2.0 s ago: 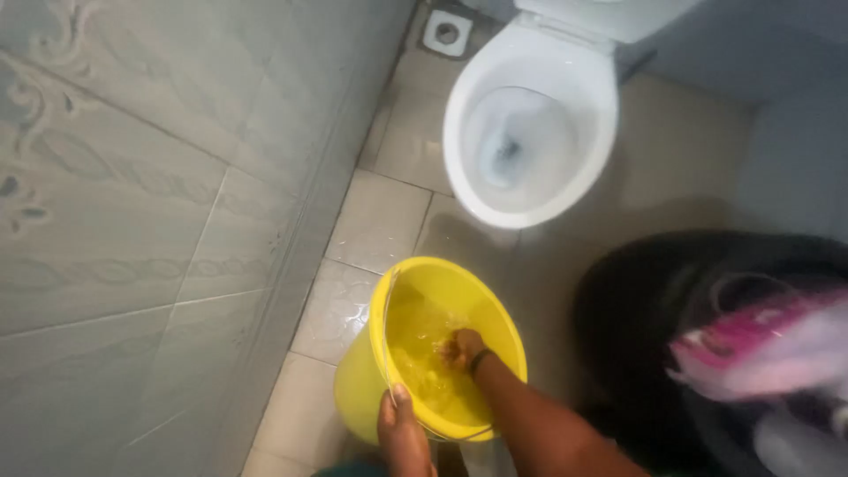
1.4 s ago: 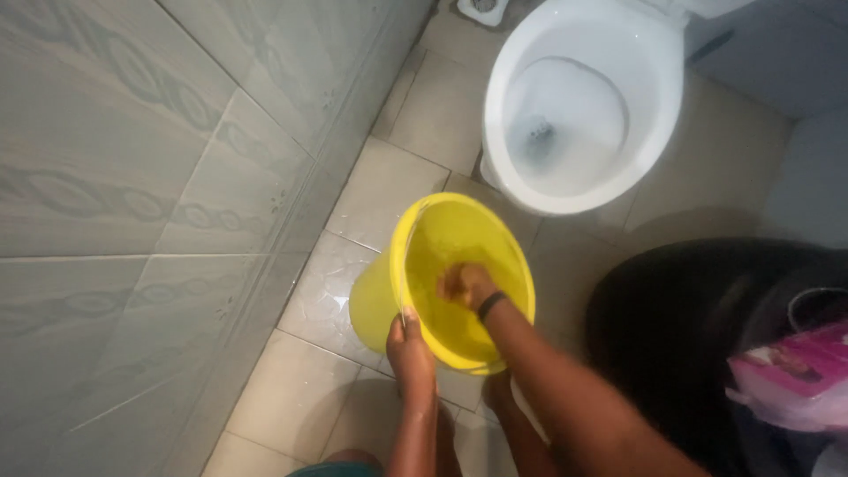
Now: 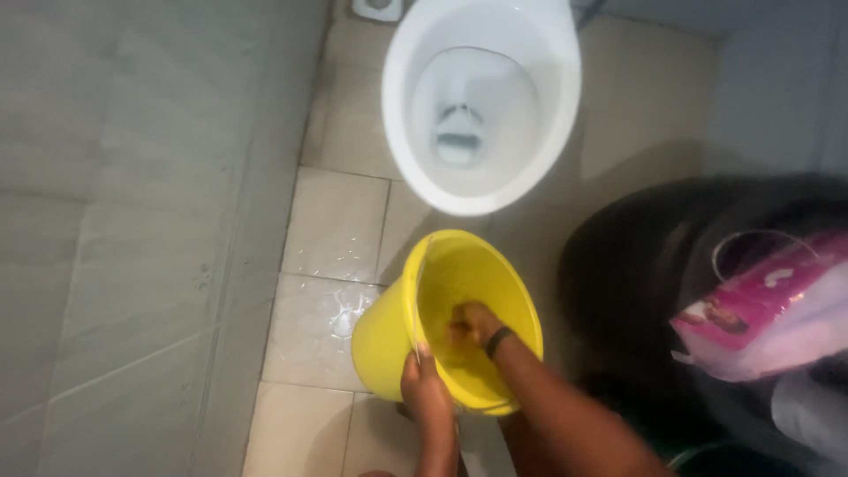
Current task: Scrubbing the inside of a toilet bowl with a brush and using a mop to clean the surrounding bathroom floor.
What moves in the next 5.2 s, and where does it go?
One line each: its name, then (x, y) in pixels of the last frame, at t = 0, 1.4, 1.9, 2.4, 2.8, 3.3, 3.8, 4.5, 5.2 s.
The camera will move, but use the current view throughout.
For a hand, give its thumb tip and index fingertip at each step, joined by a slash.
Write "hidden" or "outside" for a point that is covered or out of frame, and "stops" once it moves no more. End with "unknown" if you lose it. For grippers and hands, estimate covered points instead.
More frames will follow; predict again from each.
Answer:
yellow plastic bucket: (450, 322) (525, 289) (512, 309) (502, 312) (632, 361) outside outside outside outside
left hand: (422, 343)/(433, 356) (456, 317)/(467, 308) (445, 334)/(458, 328) (428, 324)/(443, 320) (448, 348)/(489, 353) (461, 392)/(428, 414) (498, 430)/(480, 413) outside (436, 399)/(439, 419)
right hand: (455, 306)/(454, 313) (541, 196)/(543, 204) (537, 172)/(525, 161) (493, 249)/(477, 262) (526, 441)/(531, 442) outside outside outside outside

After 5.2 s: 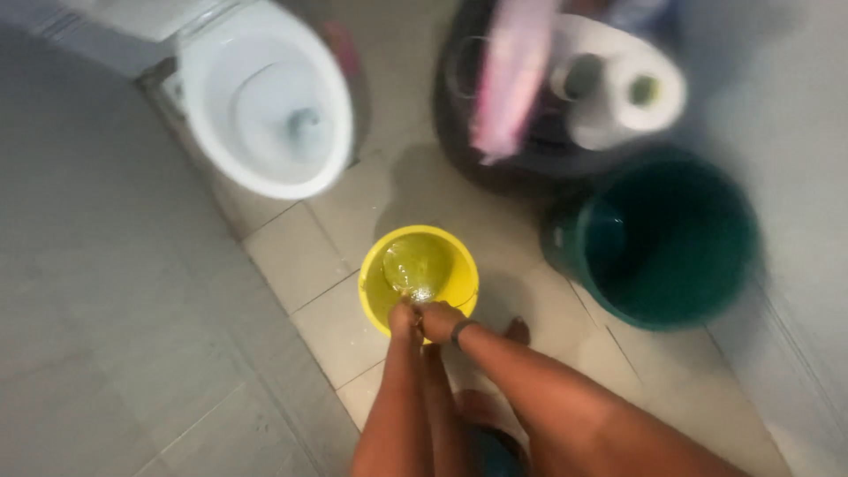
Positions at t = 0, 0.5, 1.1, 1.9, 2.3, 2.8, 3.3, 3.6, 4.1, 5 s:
yellow plastic bucket: (419, 281) (370, 316) (365, 346) (370, 371) stops
round teal lid: (497, 453) (497, 453) (497, 453) (426, 471) (498, 459) (662, 343) (608, 229) (632, 252) (572, 213) (572, 213)
left hand: (404, 292)/(413, 300) (366, 319)/(379, 322) (371, 342)/(380, 338) (475, 476)/outside outside/(537, 465) (761, 458)/(731, 429) (698, 441)/(674, 422) (694, 459)/(666, 437) outside outside
right hand: (415, 326)/(412, 318) (375, 344)/(375, 338) (392, 357)/(385, 352) (456, 385)/(462, 380) (534, 386)/(532, 363) (743, 300)/(724, 290) (687, 275)/(674, 270) (690, 312)/(684, 306) outside outside

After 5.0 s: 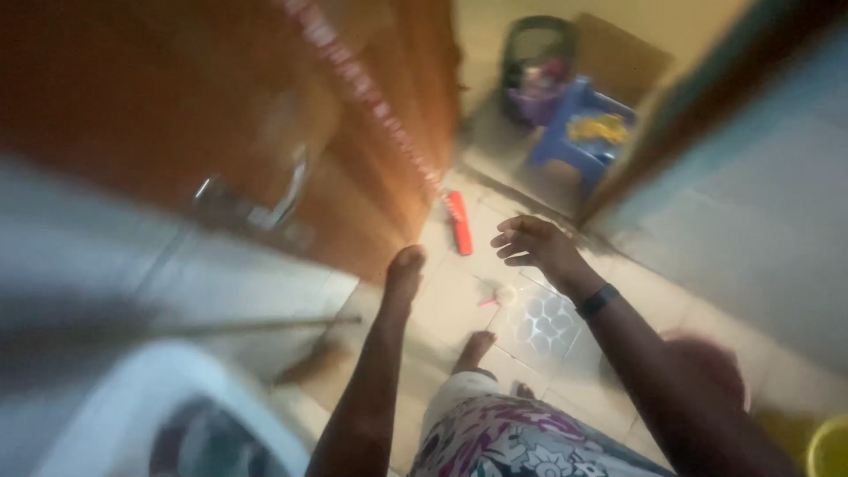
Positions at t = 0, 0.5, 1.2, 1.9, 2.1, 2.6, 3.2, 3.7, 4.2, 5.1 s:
string mop with yellow handle: (186, 329) (186, 329) (185, 262) (841, 308) outside outside outside outside outside outside
left hand: (422, 254)/(422, 251) (346, 255)/(344, 246) (308, 194)/(297, 202) (630, 243)/(620, 246) (731, 338)/(721, 310) (758, 395)/(753, 373) outside outside outside outside
right hand: (514, 234)/(502, 231) (448, 242)/(436, 242) (462, 215)/(448, 217) (611, 304)/(619, 298) (797, 331)/(793, 340) outside outside outside outside outside

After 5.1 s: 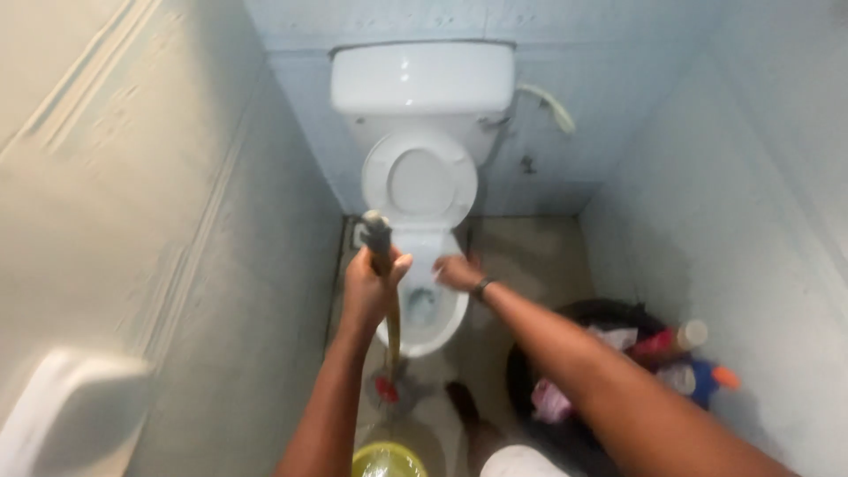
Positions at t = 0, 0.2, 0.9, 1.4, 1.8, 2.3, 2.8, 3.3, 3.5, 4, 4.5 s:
string mop with yellow handle: (390, 305) (410, 270) (415, 226) (419, 237) (409, 299) (386, 409) (419, 366) (461, 216) (476, 187) (469, 175) (461, 172)
chrome flush lever: (493, 123) (493, 123) (486, 131) (493, 133) (510, 117) (510, 117) (510, 117) (510, 117) (491, 116) (478, 137) (479, 146)
left hand: (409, 259)/(396, 261) (434, 222)/(423, 228) (438, 206)/(429, 212) (444, 218)/(434, 225) (437, 268)/(425, 277) (412, 428)/(389, 416) (427, 364)/(412, 359) (477, 174)/(460, 180) (502, 163)/(481, 165) (497, 159)/(479, 163) (486, 162)/(469, 165)
right hand: (435, 280)/(435, 270) (473, 205)/(478, 202) (488, 174)/(490, 159) (496, 170)/(494, 155) (427, 319)/(412, 292) (384, 409)/(385, 399) (429, 377)/(432, 364) (495, 187)/(498, 186) (492, 152)/(493, 150) (468, 165)/(478, 165) (471, 168)/(479, 171)

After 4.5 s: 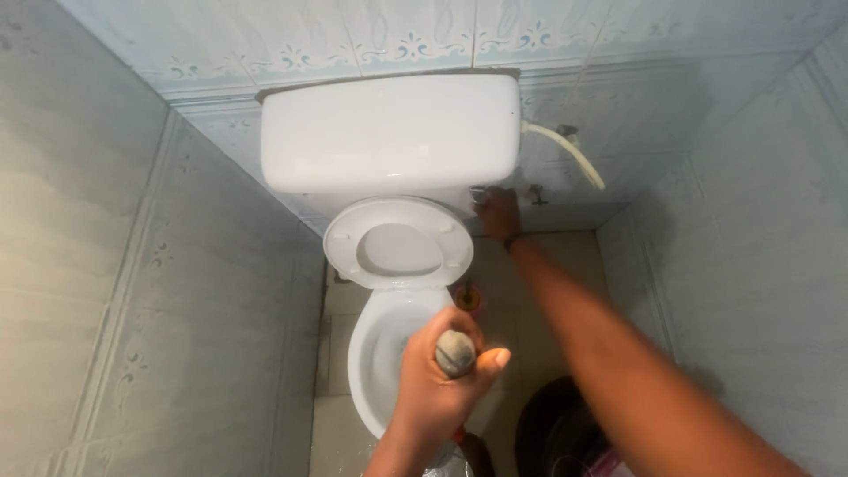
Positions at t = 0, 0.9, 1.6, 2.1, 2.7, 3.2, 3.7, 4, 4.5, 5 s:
string mop with yellow handle: (457, 375) (409, 403) (484, 452) (554, 343) (542, 298) (519, 293) (508, 273) (490, 283) (430, 268) (414, 264)
toilet brush with yellow bristles: (468, 294) (468, 294) (468, 294) (468, 294) (468, 294) (468, 294) (468, 294) (468, 294) (468, 294) (512, 340)
chrome flush lever: (484, 195) (528, 175) (528, 175) (528, 175) (528, 175) (528, 175) (528, 175) (528, 175) hidden hidden
left hand: (507, 355)/(472, 353) (412, 439)/(388, 428) outside outside (611, 353)/(586, 364) (643, 339)/(610, 341) (604, 287)/(592, 304) (558, 291)/(559, 319) (490, 319)/(472, 296) (466, 320)/(448, 312)
right hand: (472, 202)/(484, 203) (470, 386)/(458, 368) (492, 457)/(491, 461) (558, 321)/(560, 320) (552, 288)/(558, 288) (536, 275)/(521, 291) (527, 263)/(508, 265) (506, 310)/(495, 308) (526, 328)/(525, 312) (525, 338)/(521, 332)

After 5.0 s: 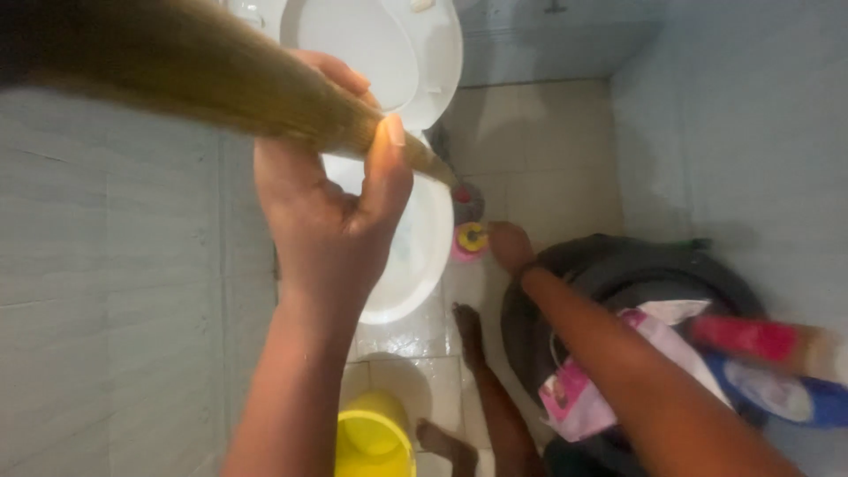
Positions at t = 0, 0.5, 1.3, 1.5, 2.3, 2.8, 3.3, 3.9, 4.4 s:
string mop with yellow handle: (358, 129) (428, 96) (440, 107) (437, 105) (488, 245) (433, 89) (421, 92) stops
toilet brush with yellow bristles: (481, 236) (419, 264) (409, 295) (421, 286) (382, 374) (401, 316) (410, 297) (341, 323) (314, 303)
left hand: (396, 135)/(361, 111) (431, 93)/(396, 46) (439, 104)/(401, 64) (444, 119)/(399, 69) (494, 260)/(444, 219) (434, 60)/(411, 51) (397, 178)/(385, 168) (412, 320)/(409, 322) (387, 333)/(378, 324)
right hand: (496, 236)/(493, 230) (494, 230)/(496, 233) (443, 255)/(442, 268) (476, 252)/(476, 250) (473, 261)/(448, 253) (443, 237)/(435, 234) (467, 255)/(467, 255) (408, 343)/(404, 321) (471, 278)/(471, 273)

